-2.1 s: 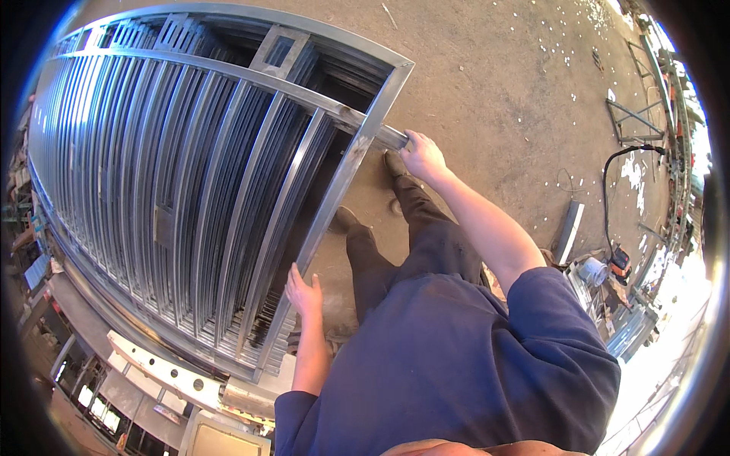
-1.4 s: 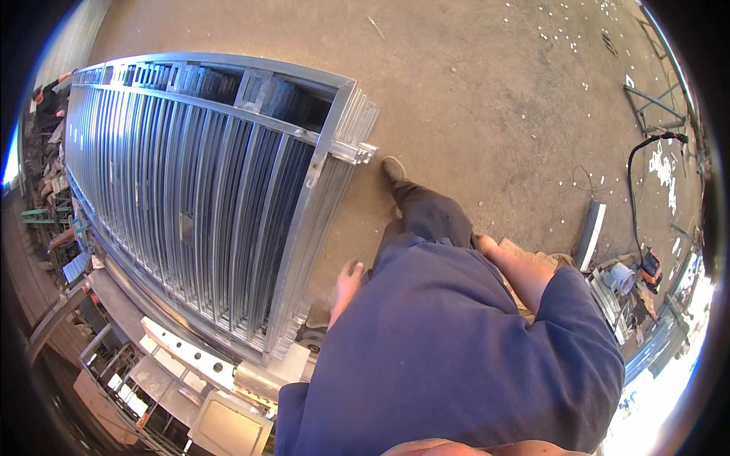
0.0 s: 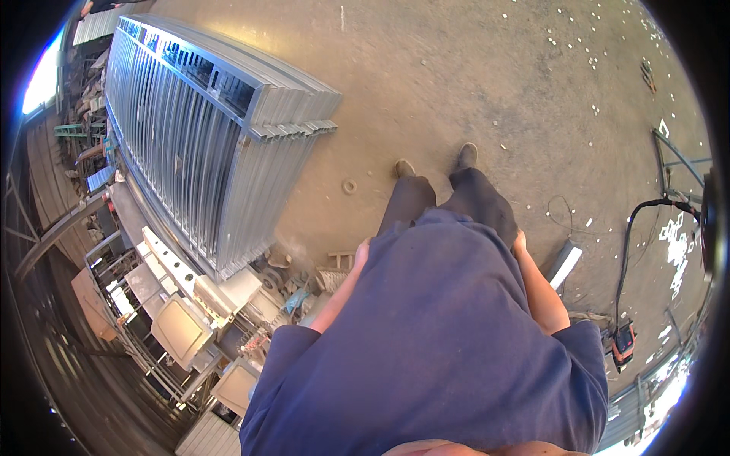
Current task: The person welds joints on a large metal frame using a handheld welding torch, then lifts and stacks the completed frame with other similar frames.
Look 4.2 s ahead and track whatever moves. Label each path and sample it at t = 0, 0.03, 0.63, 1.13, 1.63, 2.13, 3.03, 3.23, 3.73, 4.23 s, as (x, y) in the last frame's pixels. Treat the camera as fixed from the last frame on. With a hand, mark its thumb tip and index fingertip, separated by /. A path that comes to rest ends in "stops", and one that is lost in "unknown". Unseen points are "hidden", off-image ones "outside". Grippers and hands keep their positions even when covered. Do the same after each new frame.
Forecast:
left hand: (373, 241)/(374, 238) (373, 239)/(375, 236) (394, 234)/(394, 231) (396, 234)/(399, 231) (400, 234)/(397, 230) (394, 235)/(397, 231) (393, 243)/(392, 236) (392, 244)/(392, 238) (384, 239)/(392, 240) (393, 232)/(396, 232)
right hand: (507, 227)/(505, 226) (507, 226)/(505, 225) (516, 223)/(510, 222) (515, 223)/(511, 221) (512, 222)/(509, 221) (514, 223)/(511, 222) (509, 232)/(505, 235) (507, 237)/(504, 239) (506, 239)/(502, 241) (511, 231)/(506, 234)

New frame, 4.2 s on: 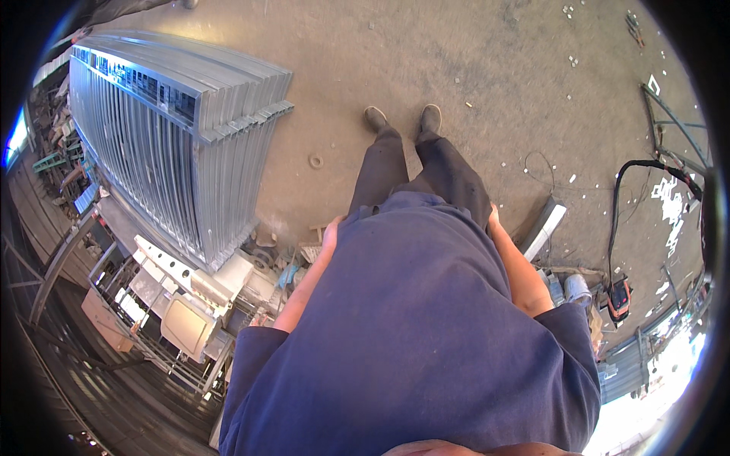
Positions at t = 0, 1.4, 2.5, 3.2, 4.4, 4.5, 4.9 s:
right hand: (476, 200)/(471, 202) (615, 51)/(610, 53) unknown

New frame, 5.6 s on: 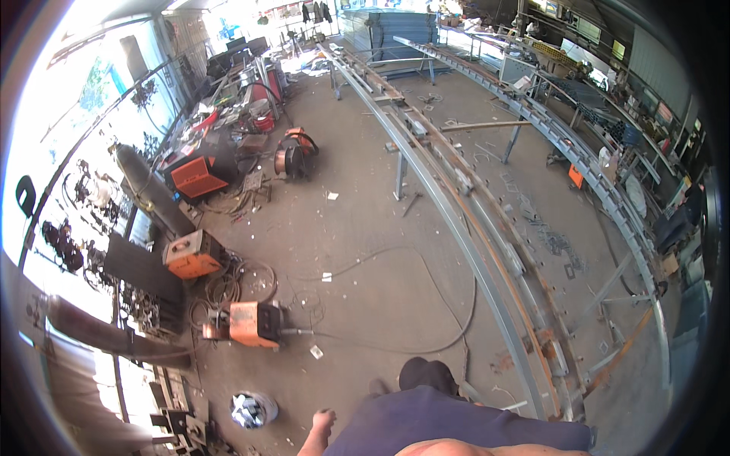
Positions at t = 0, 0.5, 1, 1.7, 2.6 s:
left hand: (335, 411)/(335, 409) (312, 316)/(310, 320) (303, 231)/(302, 235) (302, 155)/(302, 160) (299, 117)/(300, 121)
right hand: (464, 401)/(466, 407) (409, 278)/(412, 285) (386, 190)/(391, 202) (361, 122)/(361, 125) (330, 93)/(333, 95)

